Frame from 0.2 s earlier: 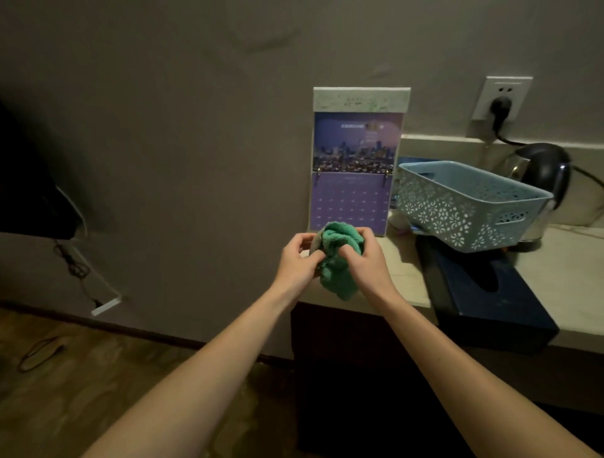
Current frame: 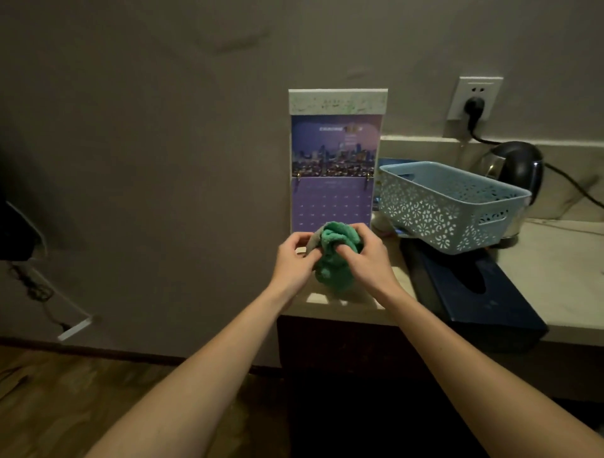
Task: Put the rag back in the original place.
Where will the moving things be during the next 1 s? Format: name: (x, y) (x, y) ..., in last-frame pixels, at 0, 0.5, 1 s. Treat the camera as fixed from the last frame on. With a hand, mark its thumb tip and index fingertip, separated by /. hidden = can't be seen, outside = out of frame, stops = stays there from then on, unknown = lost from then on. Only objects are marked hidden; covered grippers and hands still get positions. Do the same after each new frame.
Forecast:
green rag: (335, 255) (335, 271) (333, 271)
left hand: (318, 251)/(319, 240) (320, 264)/(323, 262) (322, 265)/(321, 242)
right hand: (338, 247)/(340, 237) (336, 266)/(342, 263) (336, 270)/(346, 248)

